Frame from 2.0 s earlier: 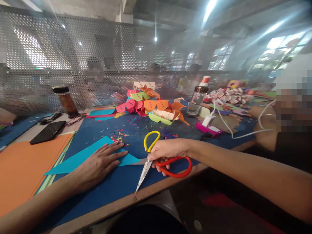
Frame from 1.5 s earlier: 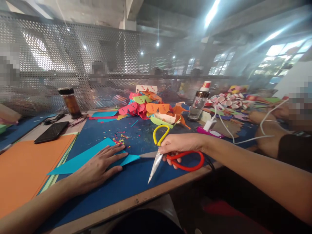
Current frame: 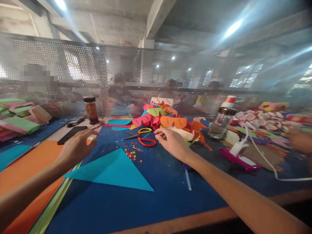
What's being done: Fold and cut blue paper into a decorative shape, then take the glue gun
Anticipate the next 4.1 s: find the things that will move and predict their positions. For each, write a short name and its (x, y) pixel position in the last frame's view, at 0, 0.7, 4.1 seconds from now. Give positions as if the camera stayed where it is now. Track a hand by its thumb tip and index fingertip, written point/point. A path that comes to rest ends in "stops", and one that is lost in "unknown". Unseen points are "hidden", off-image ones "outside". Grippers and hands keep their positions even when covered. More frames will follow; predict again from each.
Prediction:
black smartphone: (71, 135) (78, 130) (65, 151)
left hand: (98, 138)/(98, 135) (91, 132)/(72, 128) (69, 155)/(54, 142)
right hand: (156, 136)/(154, 135) (157, 140)/(153, 138) (155, 144)/(152, 143)

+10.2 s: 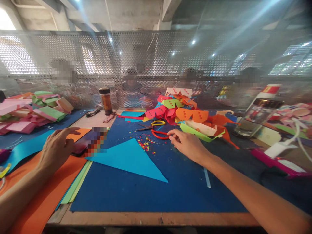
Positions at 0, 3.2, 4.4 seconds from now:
left hand: (71, 137)/(80, 131) (89, 141)/(81, 130) (118, 154)/(118, 138)
right hand: (172, 137)/(168, 136) (171, 137)/(167, 137) (157, 161)/(152, 155)

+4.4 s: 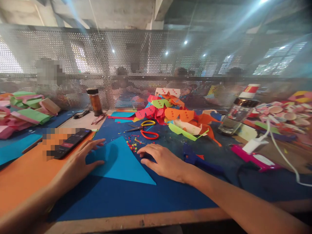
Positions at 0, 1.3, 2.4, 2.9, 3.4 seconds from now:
folded blue paper sheet: (118, 161) (108, 149) (124, 120) (113, 174) (105, 169)
left hand: (103, 157)/(104, 140) (91, 142)/(86, 142) (99, 125)/(96, 119) (100, 149)/(101, 147) (97, 135)/(101, 134)
right hand: (142, 161)/(138, 156) (142, 154)/(140, 158) (158, 128)/(156, 134) (146, 142)/(146, 142) (146, 147)/(141, 143)

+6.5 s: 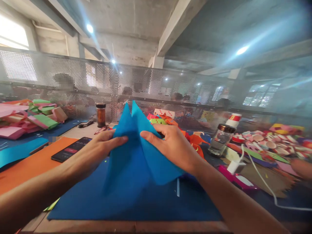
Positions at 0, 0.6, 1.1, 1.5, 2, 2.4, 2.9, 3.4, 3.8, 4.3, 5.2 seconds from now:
folded blue paper sheet: (135, 153) (131, 190) (132, 194) (132, 195) (132, 194) (132, 194) (131, 191) (131, 190) (130, 188) stops
left hand: (132, 137)/(135, 138) (117, 160)/(120, 152) (128, 173)/(134, 167) (130, 174)/(132, 165) (130, 174)/(132, 165) (130, 174)/(132, 165) (129, 177)/(133, 163) (129, 178)/(133, 163) (128, 175)/(131, 160) stops
right hand: (141, 132)/(151, 143) (137, 153)/(147, 159) (141, 158)/(147, 165) (142, 157)/(148, 165) (144, 159)/(148, 167) (144, 159)/(149, 168) (142, 158)/(149, 164) (144, 162)/(152, 167) (143, 160)/(150, 166) (143, 161)/(149, 163) (144, 163)/(151, 165)

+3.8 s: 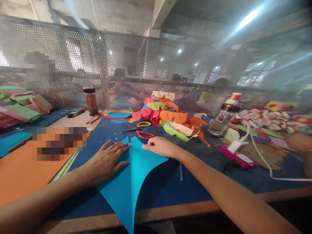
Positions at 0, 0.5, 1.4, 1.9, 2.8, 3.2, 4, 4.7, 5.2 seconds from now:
folded blue paper sheet: (131, 175) (129, 176) (129, 174) (128, 169) (130, 170) (130, 170) (130, 168) (128, 166) (129, 165)
right hand: (143, 147)/(151, 152) (143, 147)/(150, 149) (145, 149)/(152, 151) (142, 140)/(147, 143) (148, 150)/(158, 151) (148, 149)/(160, 151) (149, 151)/(159, 152) (149, 148)/(158, 151) (150, 151)/(158, 151)

